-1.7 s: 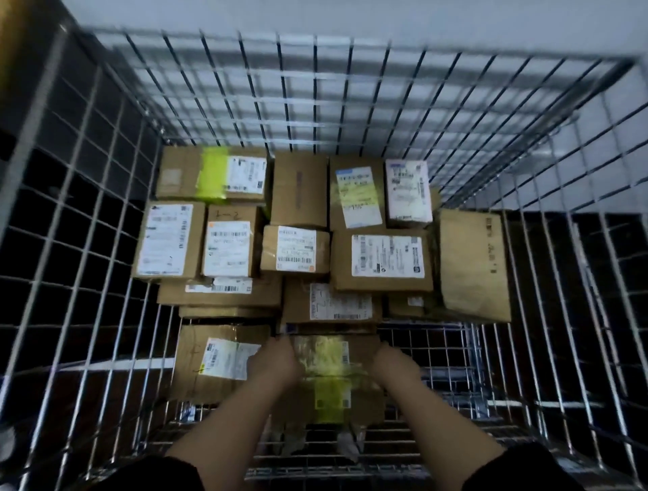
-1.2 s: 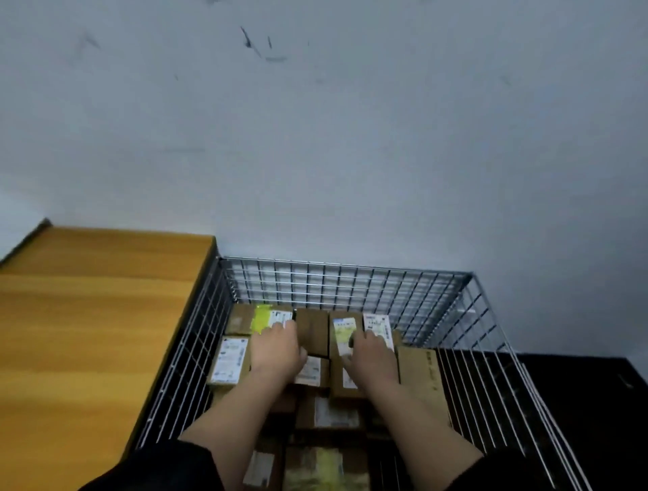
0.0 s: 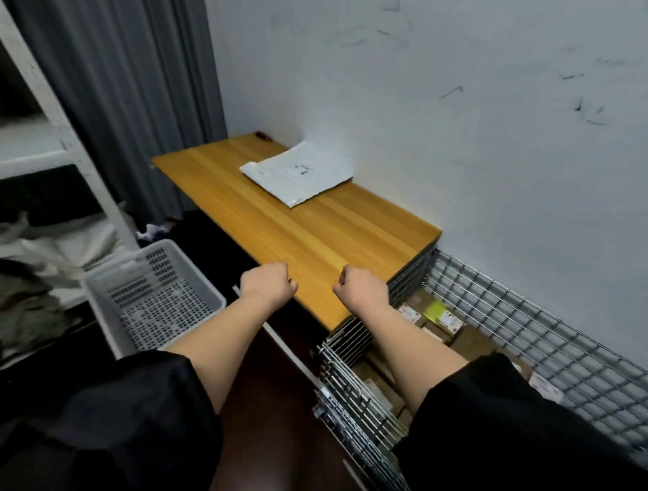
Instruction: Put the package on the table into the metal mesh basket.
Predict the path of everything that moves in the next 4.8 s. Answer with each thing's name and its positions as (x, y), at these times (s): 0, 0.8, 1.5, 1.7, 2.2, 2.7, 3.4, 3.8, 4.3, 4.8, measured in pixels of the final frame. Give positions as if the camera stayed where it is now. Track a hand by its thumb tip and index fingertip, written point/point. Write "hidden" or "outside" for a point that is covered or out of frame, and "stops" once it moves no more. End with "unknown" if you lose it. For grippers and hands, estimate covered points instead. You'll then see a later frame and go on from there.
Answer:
small brown cardboard box with white label: hidden (220, 370) (220, 370) (220, 370) (222, 366) (217, 314) (260, 222) (397, 269) (526, 344) (488, 322)
left hand: (293, 274)/(281, 276) (157, 317)/(150, 317) (205, 349)/(198, 352) (214, 360)/(204, 366) (215, 364)/(210, 367) (202, 306)/(206, 316) (250, 217)/(256, 208) (390, 262)/(397, 250) (522, 333)/(515, 320) (478, 326)/(485, 320)
right hand: (339, 281)/(344, 281) (207, 313)/(216, 312) (225, 344)/(234, 341) (225, 356)/(238, 350) (225, 362)/(225, 365) (224, 307)/(229, 318) (271, 218)/(285, 233) (416, 273)/(427, 288) (549, 351)/(543, 360) (481, 326)/(510, 359)

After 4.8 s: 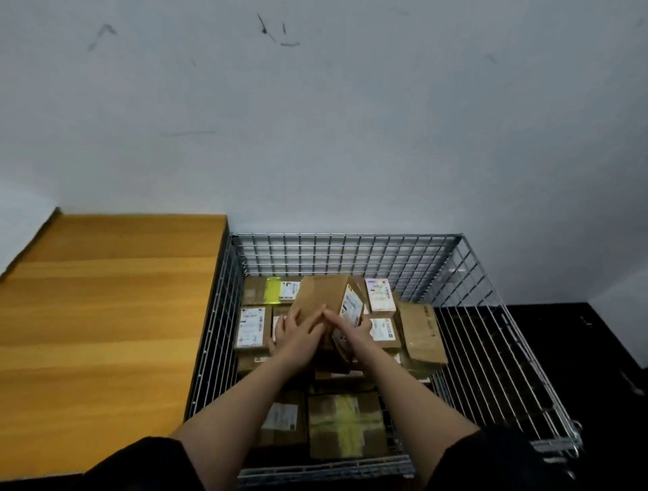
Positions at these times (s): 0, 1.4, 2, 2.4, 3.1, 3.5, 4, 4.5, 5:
small brown cardboard box with white label: (328, 309) (262, 407) (259, 395) stops
white padded mailer marked 5914: (20, 231) (20, 231) (20, 231) (20, 231) (20, 231) (20, 231) (20, 231) (20, 231) outside
left hand: (322, 317)/(323, 301) (259, 412)/(241, 409) (261, 399)/(238, 389) (264, 337)/(258, 336) (199, 263)/(184, 251) outside outside outside outside
right hand: (325, 315)/(360, 315) (259, 409)/(274, 405) (262, 404)/(274, 403) (286, 338)/(293, 334) (274, 244)/(280, 230) (119, 280)/(136, 263) outside outside outside

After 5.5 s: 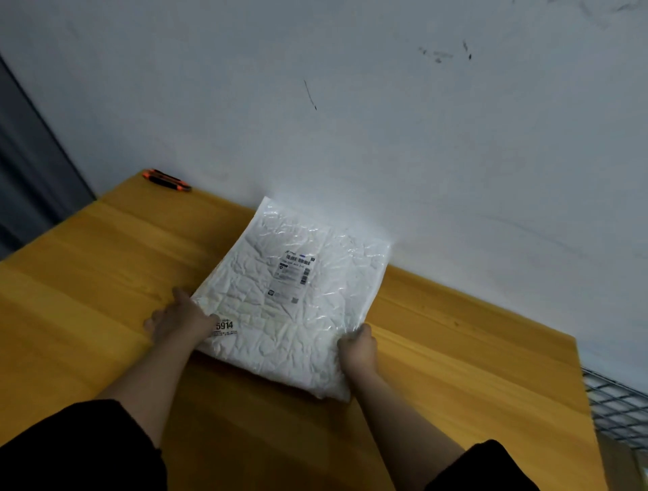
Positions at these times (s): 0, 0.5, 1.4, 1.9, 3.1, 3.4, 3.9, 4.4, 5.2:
white padded mailer marked 5914: (292, 296) (341, 299) (358, 328) (516, 373) outside outside outside stops
white padded mailer with yellowish label: hidden (256, 249) (255, 271) (273, 294) (273, 294) (273, 294) (273, 294) (273, 294) (312, 326)
left hand: (218, 316)/(181, 298) (258, 329)/(245, 335) (298, 369)/(286, 355) (481, 400)/(472, 394) outside/(579, 484) outside outside (493, 421)/(463, 390) (271, 346)/(247, 349)
right hand: (346, 337)/(354, 327) (421, 355)/(428, 348) (473, 410)/(471, 400) outside outside outside outside (628, 442)/(612, 433) (394, 352)/(405, 348)

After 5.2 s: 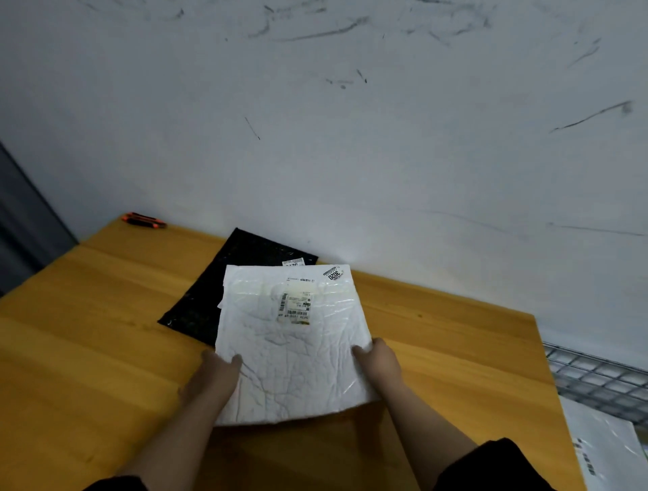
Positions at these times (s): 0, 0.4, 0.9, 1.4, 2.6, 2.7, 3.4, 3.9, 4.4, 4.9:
white padded mailer with yellowish label: (294, 342) (332, 330) (498, 369) (612, 464) (578, 486) (585, 487) outside stops
left hand: (238, 353)/(217, 360) (287, 337)/(278, 347) (507, 395)/(497, 360) outside outside/(549, 477) outside/(562, 480) (613, 431)/(589, 404) (419, 351)/(407, 336) (311, 359)/(297, 341) (215, 332)/(199, 311)
right hand: (355, 345)/(369, 342) (420, 340)/(422, 343) outside outside outside outside outside (549, 377)/(544, 366) (459, 354)/(459, 342) (340, 338)/(347, 331)

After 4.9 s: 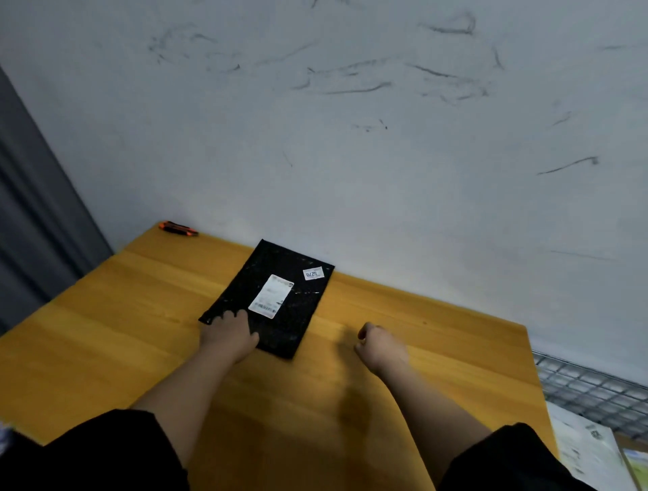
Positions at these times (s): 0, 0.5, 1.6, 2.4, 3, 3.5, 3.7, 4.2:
black bubble mailer: (271, 298) (274, 302) (428, 326) (606, 426) outside (605, 488) (586, 479) (576, 462)
left hand: (256, 327)/(242, 310) (230, 321)/(214, 304) (388, 345)/(378, 338) (562, 442)/(563, 424) outside outside outside (621, 490)/(601, 474)
right hand: (358, 337)/(363, 331) (293, 330)/(311, 324) (501, 365)/(509, 355) outside outside outside outside outside

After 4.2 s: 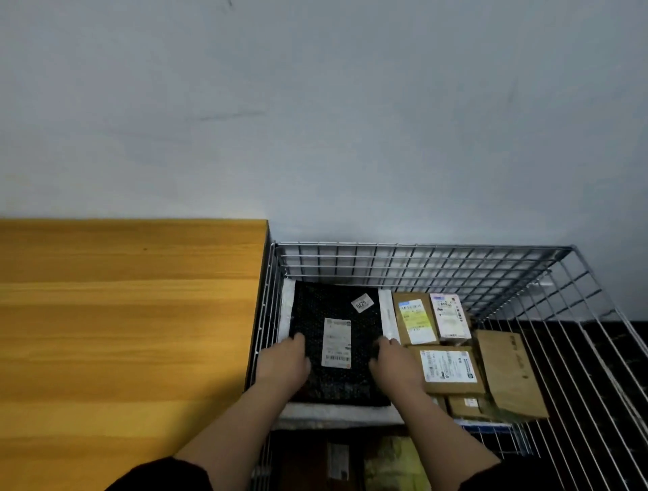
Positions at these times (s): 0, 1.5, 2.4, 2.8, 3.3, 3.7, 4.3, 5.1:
small flat white labelled packet: hidden outside outside (73, 267) (246, 322) (301, 334) (330, 342) (330, 324)
left hand: (307, 350)/(300, 341) outside outside outside (184, 358)/(191, 348) (248, 354)/(255, 348) (304, 359)/(306, 355) (326, 343)/(317, 328)
right hand: (373, 355)/(377, 341) outside outside (70, 288)/(85, 280) (260, 364)/(269, 357) (314, 374)/(326, 367) (353, 357)/(359, 351) (349, 332)/(353, 328)

